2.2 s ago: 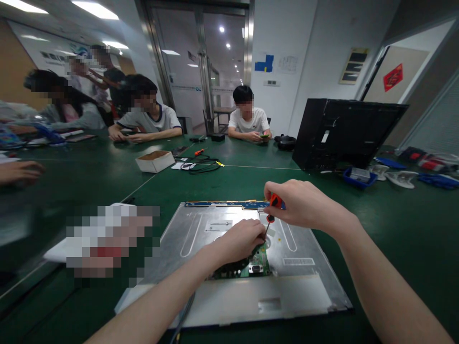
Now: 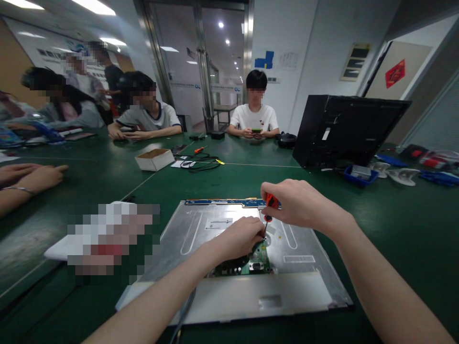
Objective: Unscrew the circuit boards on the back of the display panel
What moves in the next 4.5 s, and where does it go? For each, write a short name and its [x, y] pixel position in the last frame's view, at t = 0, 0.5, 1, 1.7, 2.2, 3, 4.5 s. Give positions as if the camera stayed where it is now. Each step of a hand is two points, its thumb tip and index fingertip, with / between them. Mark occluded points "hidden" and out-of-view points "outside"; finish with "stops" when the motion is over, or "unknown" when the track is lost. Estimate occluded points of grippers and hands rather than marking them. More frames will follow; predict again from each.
orange and black screwdriver: [269, 212] [271, 212] [277, 195] [292, 198] [287, 201] [287, 202] [306, 212]
left hand: [259, 237]/[260, 242] [259, 237]/[261, 242] [237, 218]/[243, 217] [242, 222]/[241, 227] [270, 261]/[272, 266] [267, 272]/[270, 274] [266, 273]/[266, 273]
right hand: [266, 209]/[267, 202] [267, 209]/[269, 201] [273, 195]/[279, 190] [297, 191]/[300, 197] [294, 193]/[298, 200] [294, 193]/[296, 200] [311, 190]/[308, 187]

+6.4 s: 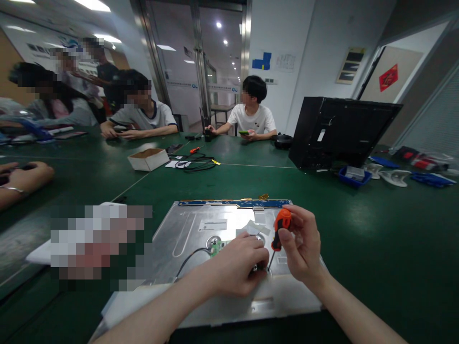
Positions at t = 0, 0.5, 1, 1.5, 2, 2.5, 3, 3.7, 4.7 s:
orange and black screwdriver: [278, 239] [279, 240] [278, 241] [275, 243] [272, 245] [272, 245] [271, 246] stops
right hand: [282, 231]/[282, 211] [284, 232]/[284, 211] [283, 231]/[283, 212] [281, 242]/[282, 218] [277, 245]/[279, 221] [277, 245]/[278, 221] [276, 248]/[278, 223] stops

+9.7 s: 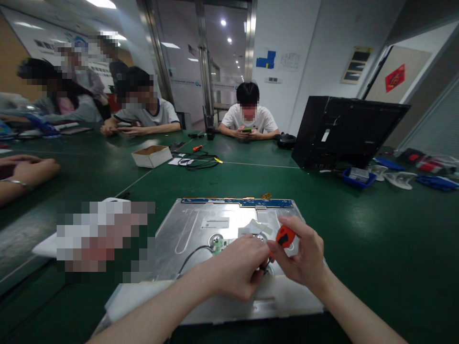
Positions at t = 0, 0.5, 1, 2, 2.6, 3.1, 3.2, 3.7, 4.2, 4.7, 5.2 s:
right hand: [274, 240]/[276, 220] [278, 240]/[277, 219] [284, 246]/[277, 218] [274, 242]/[275, 223] [274, 243]/[275, 221] [275, 239]/[277, 218] [276, 241]/[277, 218] [274, 240]/[279, 220] [280, 241]/[278, 217] [282, 243]/[277, 219] [275, 240]/[276, 221]

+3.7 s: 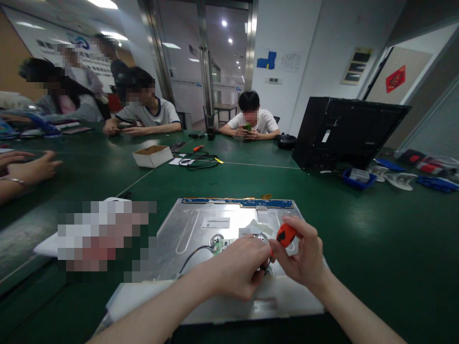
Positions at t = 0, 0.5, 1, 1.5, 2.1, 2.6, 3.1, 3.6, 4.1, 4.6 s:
right hand: [275, 240]/[280, 220] [281, 241]/[279, 217] [283, 243]/[278, 219] [276, 241]/[277, 222] [277, 239]/[277, 222] [282, 241]/[278, 218] [285, 244]/[276, 218] [276, 239]/[276, 221] [283, 241]/[277, 220] [280, 246]/[276, 222]

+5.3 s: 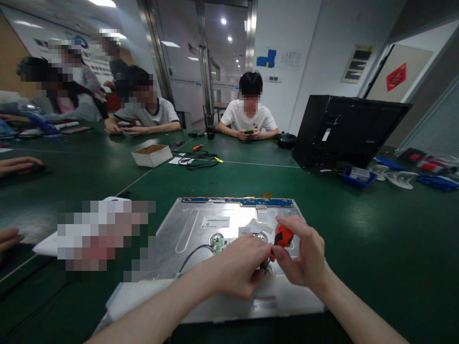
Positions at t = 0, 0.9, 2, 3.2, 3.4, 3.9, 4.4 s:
right hand: [279, 245]/[275, 222] [283, 243]/[275, 216] [277, 240]/[276, 218] [280, 239]/[278, 220] [280, 242]/[276, 220] [278, 236]/[271, 220] [275, 238]/[288, 222]

